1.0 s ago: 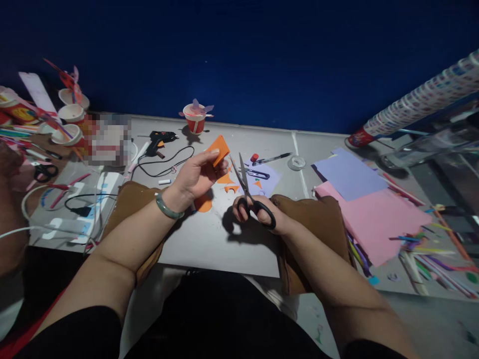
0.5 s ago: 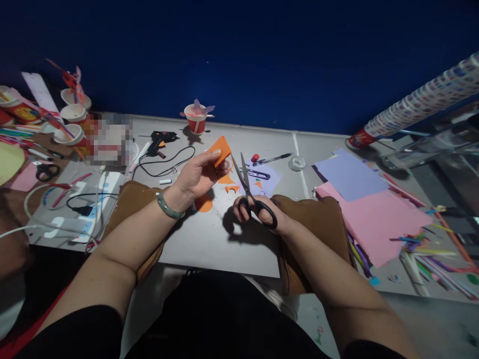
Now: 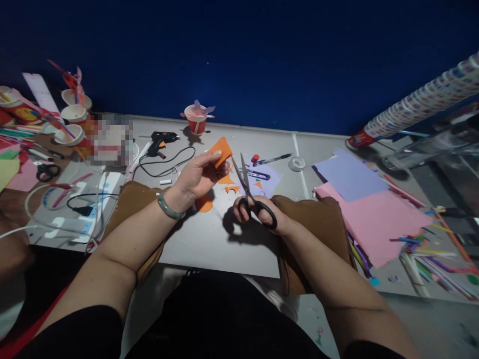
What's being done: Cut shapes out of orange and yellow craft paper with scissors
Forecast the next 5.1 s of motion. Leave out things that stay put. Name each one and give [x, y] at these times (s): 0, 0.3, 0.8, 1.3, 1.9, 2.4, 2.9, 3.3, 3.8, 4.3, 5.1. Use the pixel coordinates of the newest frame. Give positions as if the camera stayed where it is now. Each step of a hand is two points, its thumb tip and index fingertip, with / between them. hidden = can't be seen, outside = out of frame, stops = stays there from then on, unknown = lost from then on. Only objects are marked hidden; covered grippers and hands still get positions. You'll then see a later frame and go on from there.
black-handled scissors: [250, 196] [251, 196] [255, 192] [258, 191] [257, 189] [239, 188] [242, 205] stops
folded orange paper: [221, 152] [224, 154] [233, 164] [234, 163] [235, 166] [216, 151] [237, 174] [244, 188] stops
left hand: [223, 152]/[217, 158] [226, 153]/[222, 159] [237, 164]/[235, 169] [238, 164]/[235, 167] [239, 167]/[236, 168] [223, 150]/[217, 152] [243, 175]/[238, 178] [249, 191]/[241, 190] [244, 185]/[244, 188] [241, 187]/[247, 185] [243, 187]/[249, 185]
right hand: [263, 214]/[249, 221] [265, 213]/[250, 221] [273, 205]/[250, 218] [274, 204]/[256, 218] [269, 198]/[258, 215] [241, 195]/[252, 200] [248, 182]/[250, 191] [247, 188]/[252, 191] [249, 186]/[250, 183] [250, 186]/[249, 186] [253, 189]/[251, 192]

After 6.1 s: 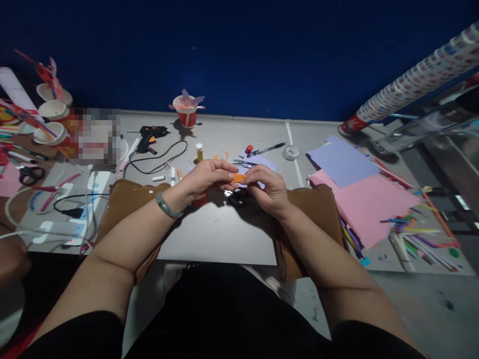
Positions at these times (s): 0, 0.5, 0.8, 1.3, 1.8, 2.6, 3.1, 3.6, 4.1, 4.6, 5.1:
black-handled scissors: [234, 196] [234, 196] [234, 196] [234, 196] [234, 196] [234, 196] [234, 196] [234, 196] [234, 196] [230, 196] [237, 176]
folded orange paper: [238, 179] [238, 177] [239, 180] [238, 183] [236, 183] [240, 180] [234, 178] [235, 173] [231, 166] [222, 154] [206, 141]
left hand: [234, 176]/[235, 171] [233, 175]/[234, 169] [234, 178]/[237, 171] [236, 180]/[237, 172] [238, 178]/[234, 179] [239, 176]/[235, 176] [237, 170]/[234, 177] [243, 176]/[236, 178] [237, 168]/[228, 172] [225, 156]/[216, 162] [209, 140]/[206, 146]
right hand: [247, 181]/[241, 185] [248, 179]/[247, 183] [243, 174]/[245, 183] [240, 178]/[245, 186] [237, 179]/[244, 187] [237, 182]/[245, 188] [239, 179]/[245, 185] [241, 175]/[246, 183] [236, 180]/[242, 188] [241, 200]/[241, 197] [240, 183]/[249, 182]

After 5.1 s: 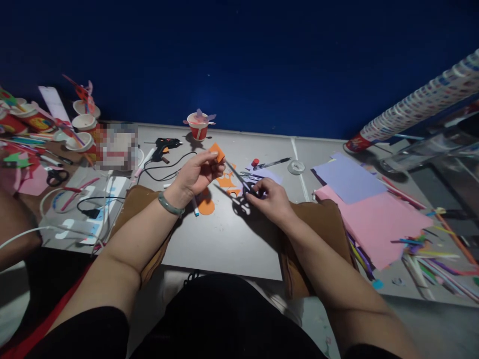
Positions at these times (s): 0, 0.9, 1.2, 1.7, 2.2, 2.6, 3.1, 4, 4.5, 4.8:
black-handled scissors: [244, 186] [248, 197] [249, 197] [249, 197] [248, 196] [248, 194] [248, 196] [248, 197] [252, 194] [253, 192]
folded orange paper: [217, 154] [219, 156] [220, 156] [221, 158] [222, 160] [222, 160] [221, 157] [223, 159] [231, 169] [232, 169]
left hand: [219, 153]/[216, 158] [221, 156]/[218, 159] [221, 157]/[219, 160] [223, 158]/[219, 162] [226, 160]/[219, 164] [227, 160]/[222, 163] [223, 157]/[218, 161] [226, 160]/[221, 163] [237, 170]/[230, 174] [238, 169]/[233, 172]
right hand: [246, 194]/[255, 194] [262, 211]/[244, 213] [256, 206]/[242, 212] [255, 207]/[242, 212] [261, 209]/[243, 212] [263, 208]/[244, 210] [264, 211]/[244, 211] [264, 209]/[246, 215] [270, 204]/[246, 214] [273, 198]/[251, 216]

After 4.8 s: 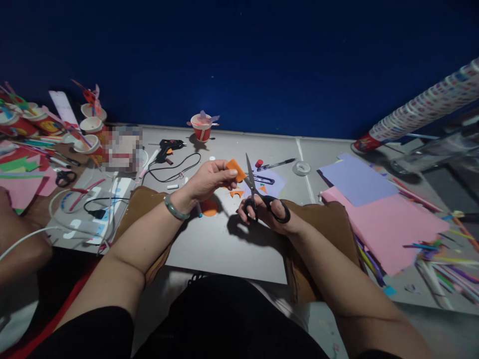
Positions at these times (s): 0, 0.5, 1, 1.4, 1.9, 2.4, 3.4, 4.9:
black-handled scissors: [257, 194] [256, 193] [256, 192] [270, 180] [267, 180] [276, 180] [268, 183] [240, 203]
folded orange paper: [236, 171] [235, 167] [239, 176] [239, 174] [247, 185] [251, 192] [249, 198] [239, 169]
left hand: [241, 171]/[237, 174] [240, 168]/[233, 173] [245, 174]/[240, 179] [243, 174]/[235, 178] [251, 187]/[243, 188] [257, 196]/[246, 197] [249, 199]/[246, 198] [242, 170]/[234, 174]
right hand: [277, 200]/[255, 218] [272, 197]/[261, 217] [273, 194]/[262, 216] [277, 185]/[269, 203] [247, 192]/[249, 194] [255, 188]/[258, 192] [252, 193]/[256, 195] [245, 208]/[250, 207]

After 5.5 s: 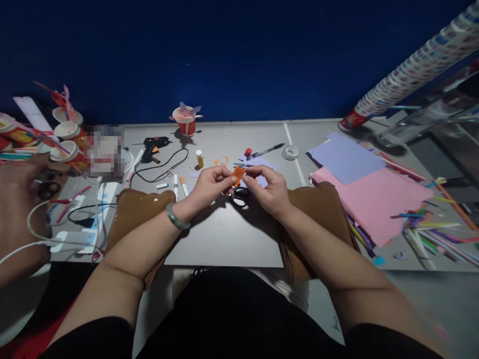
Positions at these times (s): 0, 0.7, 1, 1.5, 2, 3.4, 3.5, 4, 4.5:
folded orange paper: [238, 176] [240, 175] [249, 169] [238, 178] stops
small orange paper rectangle: hidden hidden [234, 176] [223, 212] stops
small orange paper rectangle: hidden hidden hidden hidden [234, 187] [225, 215] stops
left hand: [241, 177]/[232, 179] [240, 176]/[234, 179] [234, 177]/[230, 180] [234, 192]/[230, 187] [235, 184]/[232, 186] [232, 180]/[229, 179] stops
right hand: [243, 176]/[243, 173] [245, 174]/[250, 176] [252, 167]/[256, 170] [242, 178]/[245, 178] [237, 182]/[241, 182] [234, 185]/[242, 185] [235, 183]/[240, 183] [240, 180]/[242, 178] [243, 178]/[243, 179]

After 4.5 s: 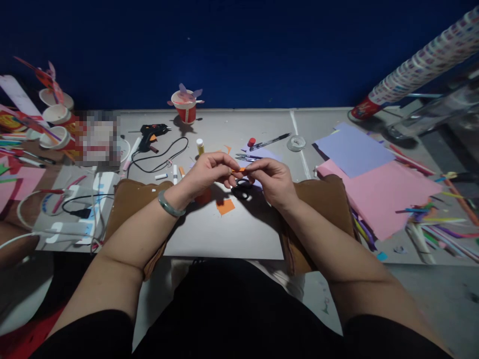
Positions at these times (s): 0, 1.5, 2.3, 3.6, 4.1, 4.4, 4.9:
left hand: [234, 170]/[236, 168] [244, 173]/[239, 178] [246, 175]/[239, 180] [248, 179]/[242, 182] [244, 168]/[233, 171] stops
right hand: [247, 169]/[246, 171] [243, 170]/[248, 175] [244, 169]/[249, 174] [243, 173]/[248, 177] [242, 170]/[248, 177] [240, 173]/[246, 179] [238, 176]/[246, 182]

